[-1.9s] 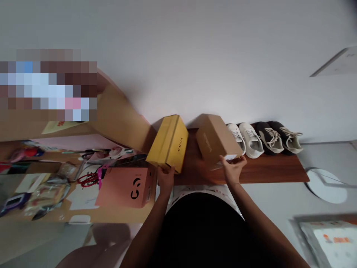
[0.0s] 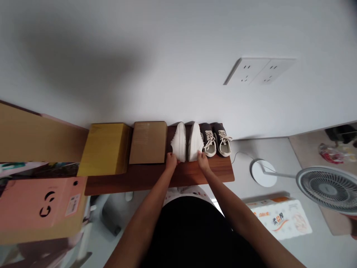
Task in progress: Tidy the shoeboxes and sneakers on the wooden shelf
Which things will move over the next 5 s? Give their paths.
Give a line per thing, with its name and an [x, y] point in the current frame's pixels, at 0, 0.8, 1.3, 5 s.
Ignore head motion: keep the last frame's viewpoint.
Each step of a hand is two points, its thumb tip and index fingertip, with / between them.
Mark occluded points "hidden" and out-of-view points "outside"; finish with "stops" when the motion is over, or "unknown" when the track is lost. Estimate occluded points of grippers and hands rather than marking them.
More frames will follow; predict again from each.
yellow shoebox: [106, 149] [106, 149] [106, 149] [98, 152]
left hand: [174, 156]/[174, 154] [210, 148]/[212, 148] [189, 165]/[190, 163] unknown
right hand: [199, 152]/[198, 156] [237, 146]/[232, 151] [234, 159]/[235, 158] [104, 166]/[115, 154]

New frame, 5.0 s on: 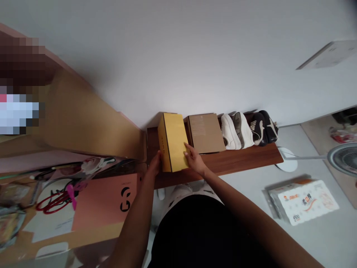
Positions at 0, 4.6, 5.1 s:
yellow shoebox: [173, 141] [165, 141] [165, 141]

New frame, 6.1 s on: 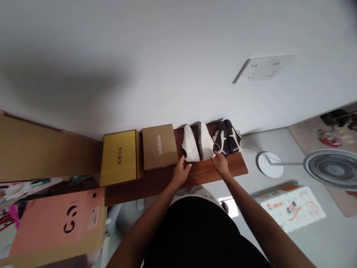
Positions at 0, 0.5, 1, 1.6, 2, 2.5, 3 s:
left hand: [188, 164]/[183, 156] [194, 162]/[191, 157] [193, 158]/[193, 155] [193, 155]/[193, 155] [194, 155]/[194, 155] [220, 160]/[217, 152] [225, 156]/[223, 152]
right hand: [211, 157]/[213, 153] [207, 157]/[209, 154] [204, 157]/[203, 152] [201, 156]/[199, 152] [200, 155]/[197, 153] [234, 148]/[238, 144] [233, 154]/[234, 151]

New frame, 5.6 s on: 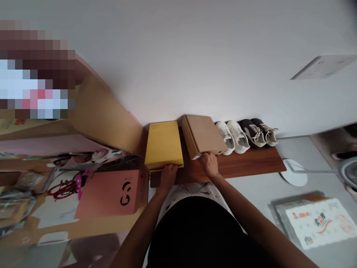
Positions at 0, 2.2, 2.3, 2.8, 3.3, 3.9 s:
left hand: [176, 171]/[178, 169] [222, 142]/[222, 144] [222, 142]/[220, 144] [266, 143]/[266, 144] unknown
right hand: [203, 161]/[203, 156] [246, 144]/[243, 146] [249, 145]/[246, 145] [268, 141]/[264, 142] [273, 137]/[268, 143] [261, 161]/[257, 161]

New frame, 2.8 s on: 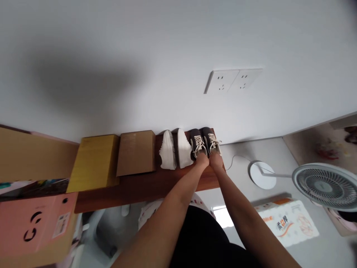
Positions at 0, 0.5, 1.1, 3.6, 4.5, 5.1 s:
yellow shoebox: [95, 163] [95, 163] [95, 163] [83, 168] [73, 174] [87, 169]
right hand: [211, 155]/[210, 155] [218, 150]/[216, 155] [197, 180]/[198, 178] [95, 174]/[105, 172] [72, 189]/[88, 179] [98, 182]/[110, 173]

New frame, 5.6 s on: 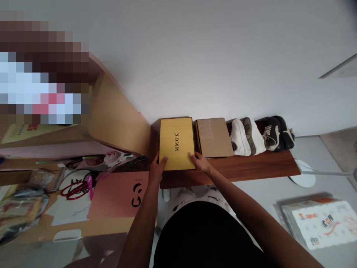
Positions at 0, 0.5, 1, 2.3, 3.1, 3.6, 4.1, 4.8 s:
left hand: [167, 157]/[161, 152] [169, 157]/[163, 152] [168, 156]/[160, 151] [218, 153]/[210, 146] [207, 149]/[200, 147] [209, 150]/[202, 149] [209, 151]/[200, 149] [204, 149]/[197, 148]
right hand: [189, 154]/[187, 154] [188, 152]/[188, 151] [189, 154]/[192, 148] [228, 144]/[220, 143] [231, 146]/[227, 140] [241, 144]/[232, 143] [229, 144]/[225, 146] [223, 142]/[221, 144]

